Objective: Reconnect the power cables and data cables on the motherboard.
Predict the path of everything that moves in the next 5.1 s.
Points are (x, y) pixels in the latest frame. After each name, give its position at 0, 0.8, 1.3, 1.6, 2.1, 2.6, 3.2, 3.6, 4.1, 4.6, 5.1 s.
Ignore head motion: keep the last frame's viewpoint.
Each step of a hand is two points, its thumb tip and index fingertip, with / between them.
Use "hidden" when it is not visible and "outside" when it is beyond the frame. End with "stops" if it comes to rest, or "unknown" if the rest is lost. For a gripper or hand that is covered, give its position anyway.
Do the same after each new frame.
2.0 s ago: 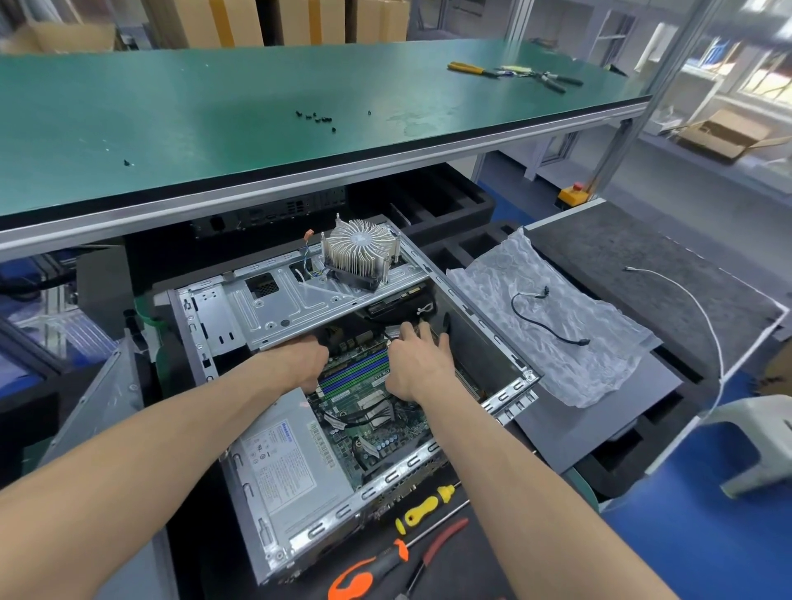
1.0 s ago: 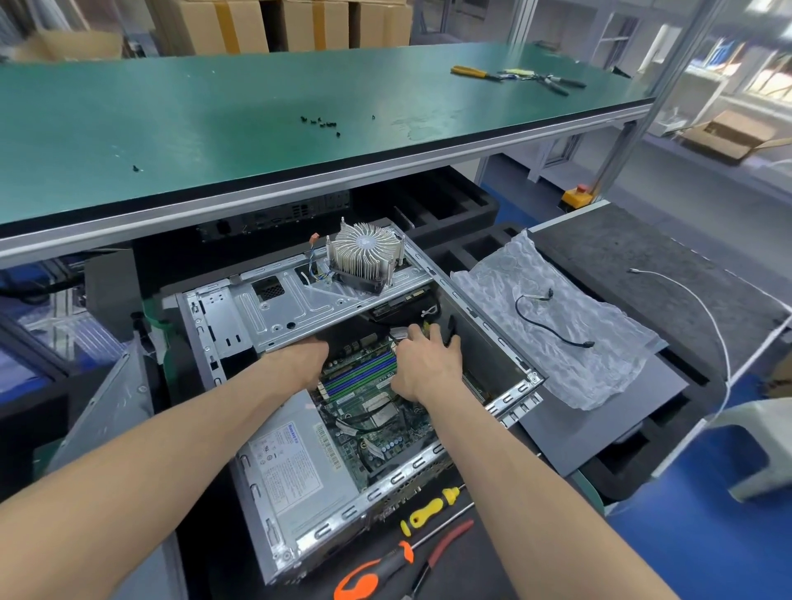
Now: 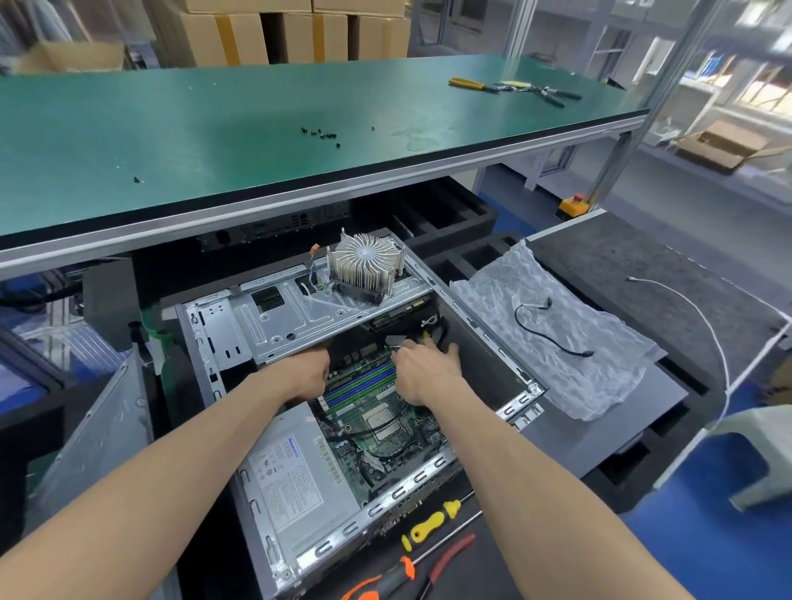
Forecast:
green RAM stick: (363, 392) (363, 392) (367, 390) (366, 387) (367, 364) (356, 354) (295, 322) (279, 333) (296, 325) stops
black internal cable bundle: (369, 432) (369, 432) (369, 432) (369, 432) (369, 432) (369, 432) (378, 434) (378, 433) (388, 431) hidden hidden
left hand: (306, 380)/(316, 390) (309, 382)/(314, 388) (341, 384)/(334, 384) (345, 375)/(336, 376) (352, 373)/(338, 375) (348, 356)/(337, 361) (284, 329)/(276, 321) (327, 341)/(328, 325) (385, 409)/(381, 394) (405, 425)/(396, 402) (408, 427)/(414, 387)
right hand: (412, 371)/(403, 364) (405, 373)/(399, 355) (405, 374)/(402, 359) (406, 372)/(401, 354) (404, 363)/(406, 363) (412, 329)/(405, 331) (405, 332)/(403, 328) (403, 341)/(402, 337) (409, 348)/(410, 348) stops

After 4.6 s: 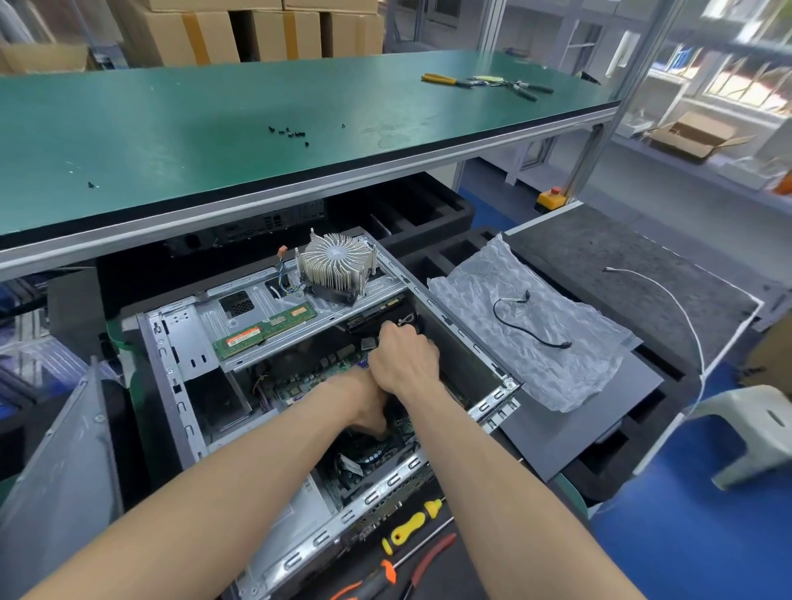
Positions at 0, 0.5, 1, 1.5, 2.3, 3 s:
black internal cable bundle: hidden hidden hidden hidden (362, 381) (380, 371)
left hand: (383, 427)/(375, 404) (388, 429)/(393, 387) (386, 433)/(405, 383) (375, 405)/(359, 396) (355, 383)/(350, 379) (358, 393)/(351, 403)
right hand: (385, 345)/(386, 346) (386, 344)/(388, 343) (386, 344)/(389, 342) (387, 339)/(390, 344) (369, 375)/(381, 369) (394, 347)/(397, 354)

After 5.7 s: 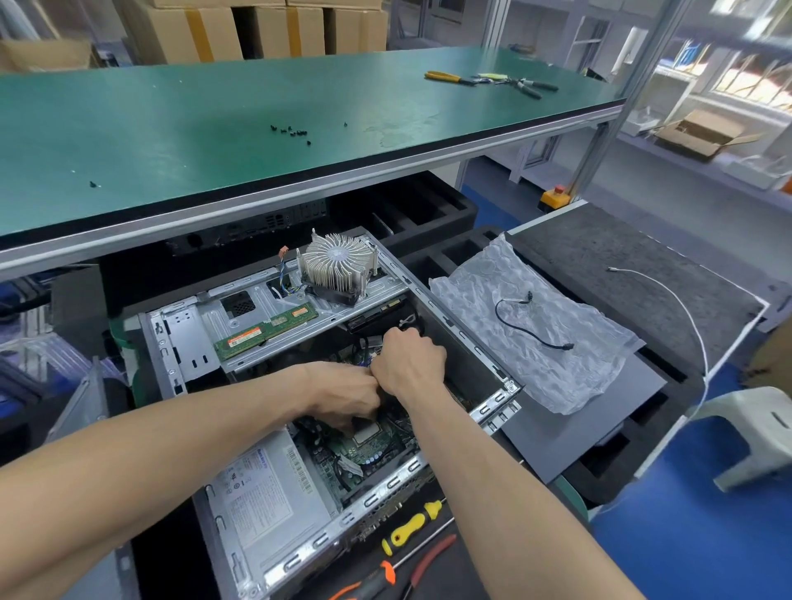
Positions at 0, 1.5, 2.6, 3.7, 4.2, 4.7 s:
square CPU chip: (365, 432) (365, 432) hidden hidden (348, 395) (362, 364)
black internal cable bundle: (372, 371) (368, 370) (368, 363) (367, 366) (371, 368) (376, 389)
left hand: (344, 425)/(356, 408) (366, 433)/(343, 404) (379, 435)/(364, 395) (348, 407)/(347, 404) (357, 391)/(350, 400) (361, 347)/(367, 373)
right hand: (390, 350)/(391, 352) (368, 385)/(380, 366) (384, 376)/(382, 366) (378, 382)/(376, 399) (378, 425)/(381, 386) (373, 427)/(379, 374)

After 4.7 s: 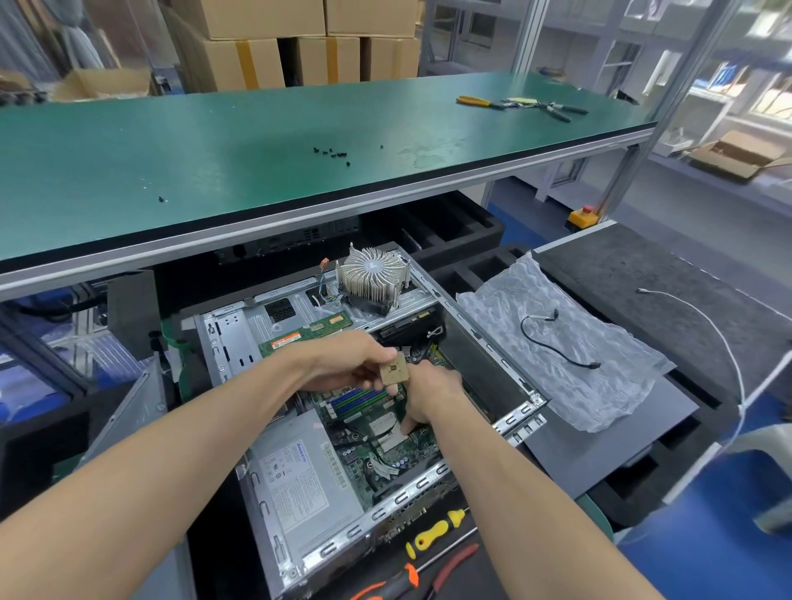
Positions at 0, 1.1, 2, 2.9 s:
square CPU chip: (394, 370) (305, 312) stops
left hand: (393, 354)/(397, 379) (308, 305)/(293, 307) (413, 351)/(420, 339) (426, 337)/(421, 346)
right hand: (400, 432)/(407, 382) (404, 425)/(413, 385) (384, 430)/(408, 378) (387, 420)/(405, 393)

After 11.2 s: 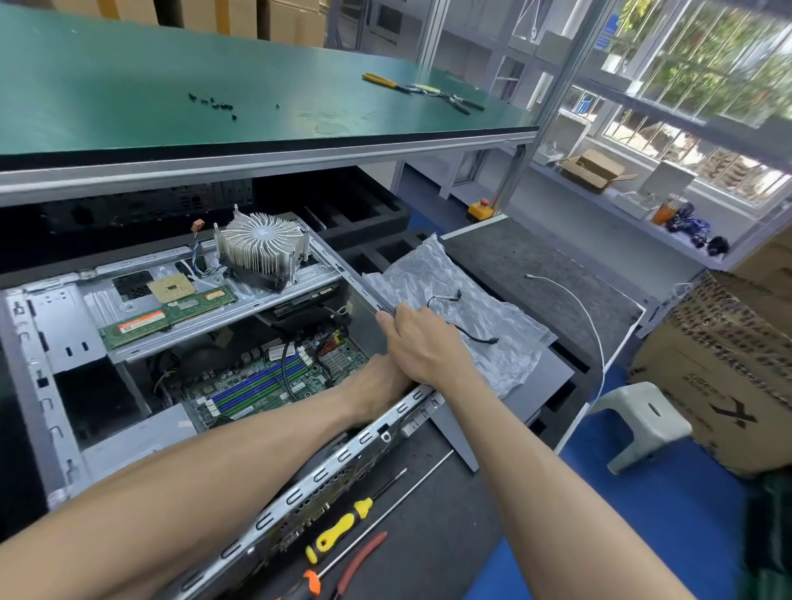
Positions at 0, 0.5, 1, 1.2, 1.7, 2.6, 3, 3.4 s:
black internal cable bundle: (286, 371) (286, 371) (282, 402) (281, 414) (264, 336) (259, 366) (256, 381) (256, 381)
right hand: (381, 309)/(403, 337) (381, 309)/(403, 336) (387, 310)/(401, 335) (389, 309)/(405, 336) (389, 309)/(404, 335) (408, 333)/(404, 327) stops

